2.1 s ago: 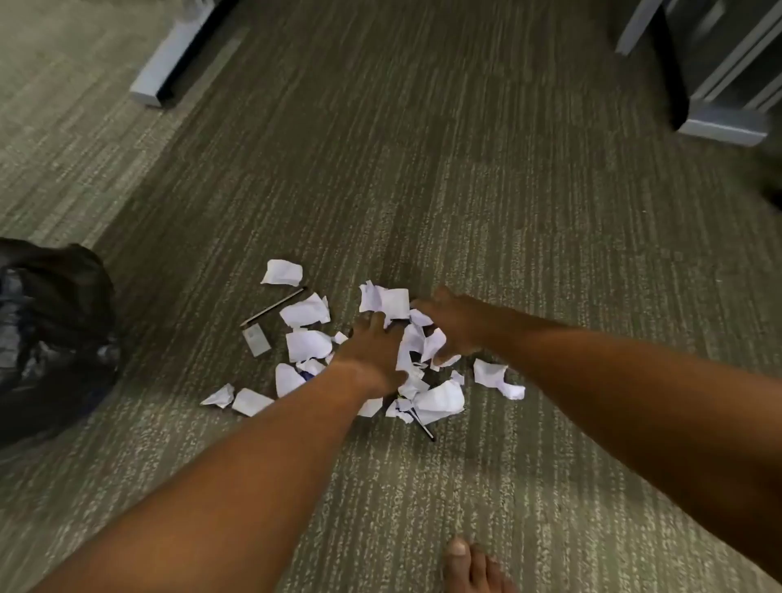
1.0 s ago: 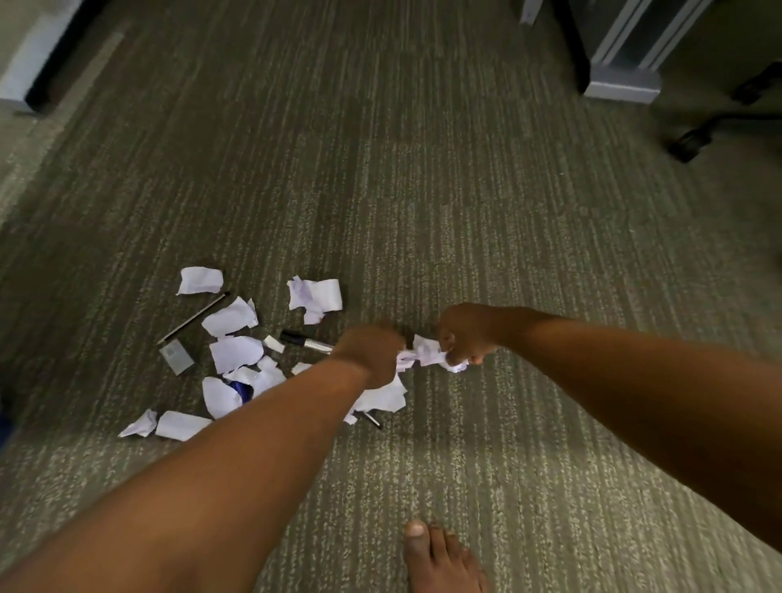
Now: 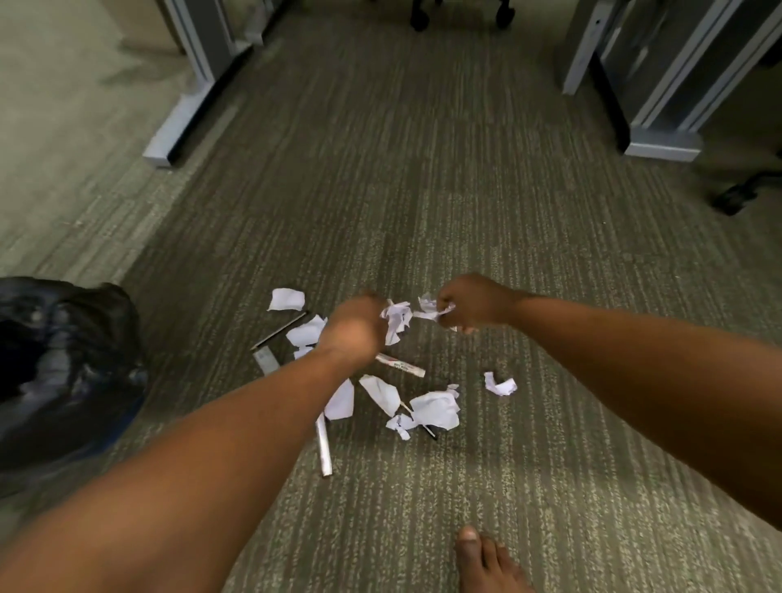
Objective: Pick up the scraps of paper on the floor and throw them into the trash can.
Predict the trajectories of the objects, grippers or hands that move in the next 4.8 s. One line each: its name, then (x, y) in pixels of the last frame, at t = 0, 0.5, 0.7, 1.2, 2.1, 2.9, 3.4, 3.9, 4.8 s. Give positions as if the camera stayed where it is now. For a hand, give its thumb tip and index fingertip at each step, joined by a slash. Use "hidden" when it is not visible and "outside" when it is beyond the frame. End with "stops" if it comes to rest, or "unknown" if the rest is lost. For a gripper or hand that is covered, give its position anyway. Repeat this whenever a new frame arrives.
bunch of crumpled white paper scraps: (409, 315) (238, 268) (150, 267) outside outside stops
small bunch of white paper scraps: (263, 419) (263, 419) (263, 419) (263, 419) (263, 419) (273, 415) (266, 374) (279, 371) (223, 349)
bunch of torn white paper scraps: (307, 339) (307, 339) (307, 339) (307, 339) (307, 339) (302, 377) (317, 341) (327, 353) (297, 329)
left hand: (378, 315)/(380, 310) (192, 275)/(192, 296) (77, 275)/(78, 298) outside (211, 369)/(182, 357) (278, 419)/(256, 403) (257, 380)/(247, 341) (274, 383)/(279, 351) (226, 349)/(232, 351)
right hand: (444, 323)/(446, 318) (251, 288)/(251, 285) (150, 287)/(153, 284) outside (251, 345)/(252, 325) (289, 368)/(282, 366) (313, 333)/(301, 314) (322, 340)/(320, 333) (302, 331)/(308, 322)

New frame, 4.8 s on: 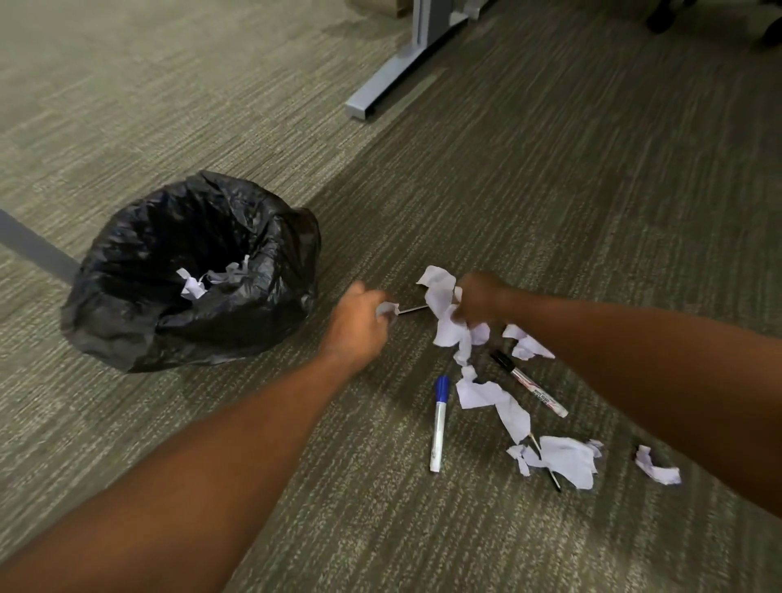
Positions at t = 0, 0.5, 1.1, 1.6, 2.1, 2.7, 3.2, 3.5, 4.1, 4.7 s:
small bunch of white paper scraps: (386, 309) (317, 229) (158, 241) hidden hidden hidden hidden hidden hidden hidden
bunch of torn white paper scraps: (452, 315) (369, 216) (203, 216) (204, 252) (204, 284) stops
bunch of wide white paper scraps: (568, 460) (568, 460) (568, 460) (568, 460) (568, 460) (568, 460) (568, 460) (568, 460) (570, 466) (591, 471)
left hand: (388, 310)/(391, 313) (320, 227)/(330, 216) (167, 252)/(141, 201) (204, 263)/(188, 215) (398, 288)/(401, 282) (517, 415)/(517, 382) (528, 437)/(504, 387) (493, 404)/(498, 397) (484, 367)/(500, 357) (468, 357)/(470, 351)
right hand: (456, 318)/(462, 311) (368, 221)/(380, 212) (183, 209)/(202, 190) (257, 212)/(252, 215) (411, 290)/(412, 287) (558, 378)/(555, 365) (649, 464)/(648, 457) (629, 456)/(626, 454) (584, 467)/(569, 437) (604, 466)/(598, 457)

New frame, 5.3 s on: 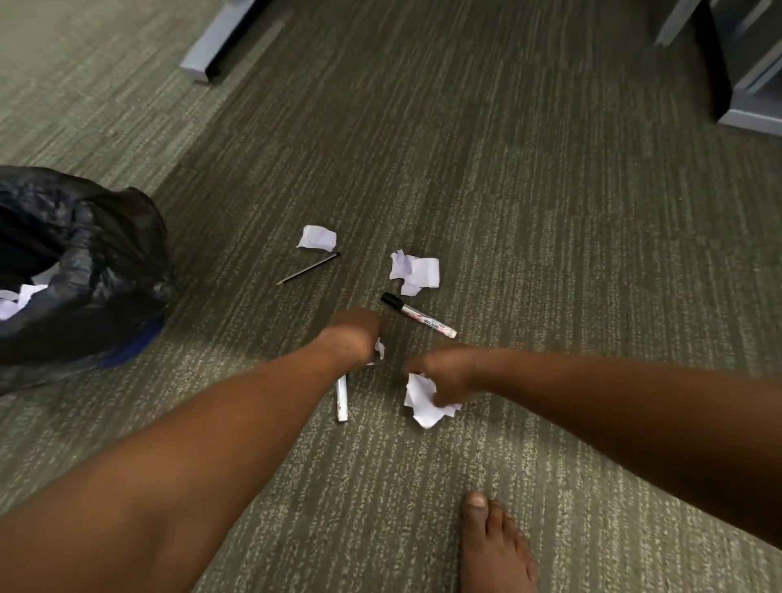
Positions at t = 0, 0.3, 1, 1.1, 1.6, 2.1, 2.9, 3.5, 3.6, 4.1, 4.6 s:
bunch of narrow white paper scraps: (378, 351) (386, 349) (220, 233) (164, 226) outside hidden hidden hidden hidden hidden hidden
bunch of wide white paper scraps: (426, 401) (417, 391) (239, 209) (181, 195) outside hidden hidden hidden hidden hidden hidden
small square white paper scrap: (318, 238) (318, 238) (318, 238) (318, 238) (318, 238) (318, 238) (318, 238) (321, 233) (321, 236) (333, 234) (290, 214)
creased white paper scrap: (414, 271) (414, 271) (414, 271) (414, 271) (414, 271) (414, 271) (414, 271) (404, 282) (407, 281) (428, 256) (345, 207)
left hand: (370, 352)/(372, 332) (371, 342)/(373, 332) (203, 227)/(210, 224) (140, 217)/(148, 215) outside (27, 252)/(39, 239) (292, 248)/(290, 204) (320, 269)/(333, 239) (321, 273)/(336, 240) (337, 240)/(330, 239) (293, 224)/(292, 195)
right hand: (442, 393)/(415, 375) (437, 385)/(437, 382) (254, 217)/(264, 205) (195, 198)/(202, 180) outside (76, 185)/(83, 156) (397, 260)/(386, 237) (408, 286)/(394, 276) (413, 278)/(409, 278) (437, 247)/(436, 252) (346, 206)/(356, 203)

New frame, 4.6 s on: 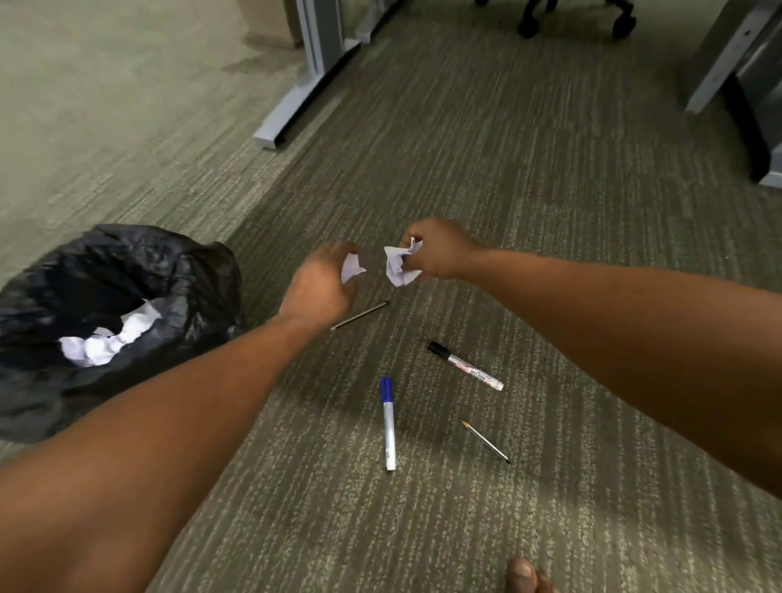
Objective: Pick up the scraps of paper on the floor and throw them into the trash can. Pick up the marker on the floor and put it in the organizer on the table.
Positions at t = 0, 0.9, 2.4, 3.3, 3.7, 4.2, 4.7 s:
blue-capped white marker: (389, 423) (389, 423) (389, 423) (339, 332) (232, 90) hidden hidden
black-capped white marker: (466, 366) (466, 366) (466, 366) (426, 318) (423, 180) hidden hidden
small square white paper scrap: (351, 268) (58, 308) hidden hidden hidden hidden hidden
creased white paper scrap: (401, 263) (75, 328) hidden hidden hidden hidden hidden
left hand: (355, 277)/(355, 251) (38, 322)/(15, 267) (388, 385)/(369, 375) (341, 331)/(333, 325) (239, 109)/(216, 75) unknown
right hand: (404, 262)/(412, 259) (71, 288)/(76, 266) (430, 345)/(423, 326) (404, 287)/(407, 285) (377, 107)/(384, 105) unknown

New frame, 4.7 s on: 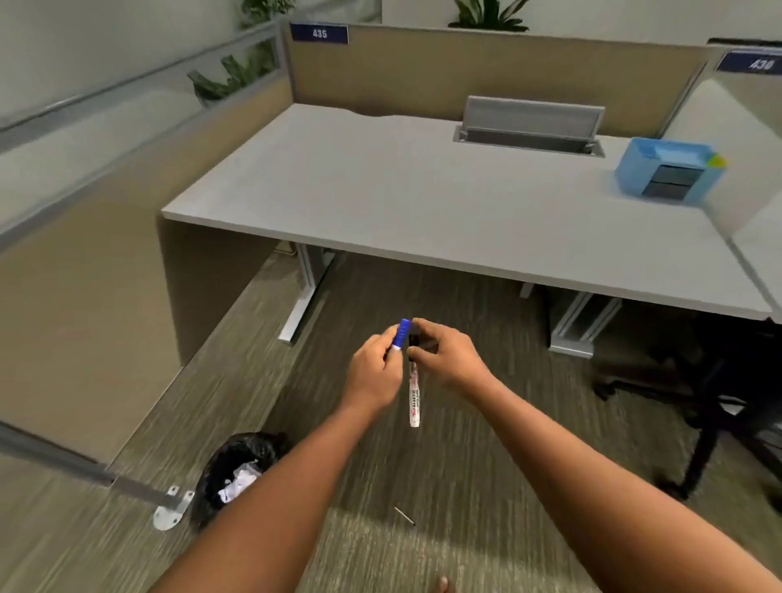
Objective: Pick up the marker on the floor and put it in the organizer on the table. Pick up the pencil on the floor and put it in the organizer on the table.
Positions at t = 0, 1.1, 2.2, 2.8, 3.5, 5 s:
blue-capped white marker: (398, 342) (502, 211) (525, 163) (641, 120) (664, 131) (666, 142)
black-capped white marker: (414, 385) (516, 211) (531, 164) (644, 126) (667, 136) (679, 139)
left hand: (394, 347)/(400, 326) (513, 222)/(514, 207) (522, 175)/(516, 171) (582, 141)/(569, 138) (576, 152)/(570, 150) (529, 167)/(528, 164)
right hand: (409, 349)/(410, 318) (511, 210)/(510, 202) (533, 152)/(529, 158) (666, 108)/(662, 114) (679, 130)/(670, 122) (580, 170)/(570, 159)

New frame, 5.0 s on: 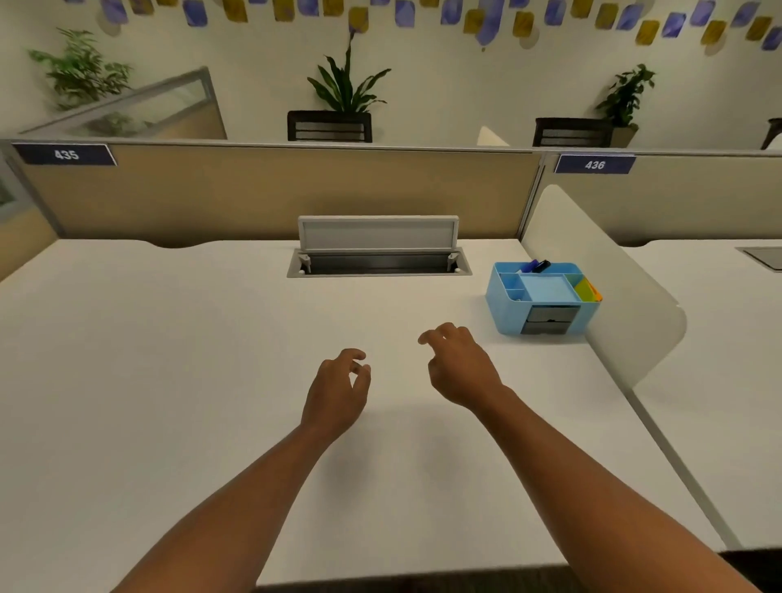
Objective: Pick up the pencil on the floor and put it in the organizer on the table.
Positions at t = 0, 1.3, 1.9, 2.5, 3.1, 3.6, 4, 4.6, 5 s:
left hand: (365, 365)/(365, 355) outside outside outside outside outside outside outside outside
right hand: (437, 356)/(421, 338) outside outside outside outside outside outside outside outside

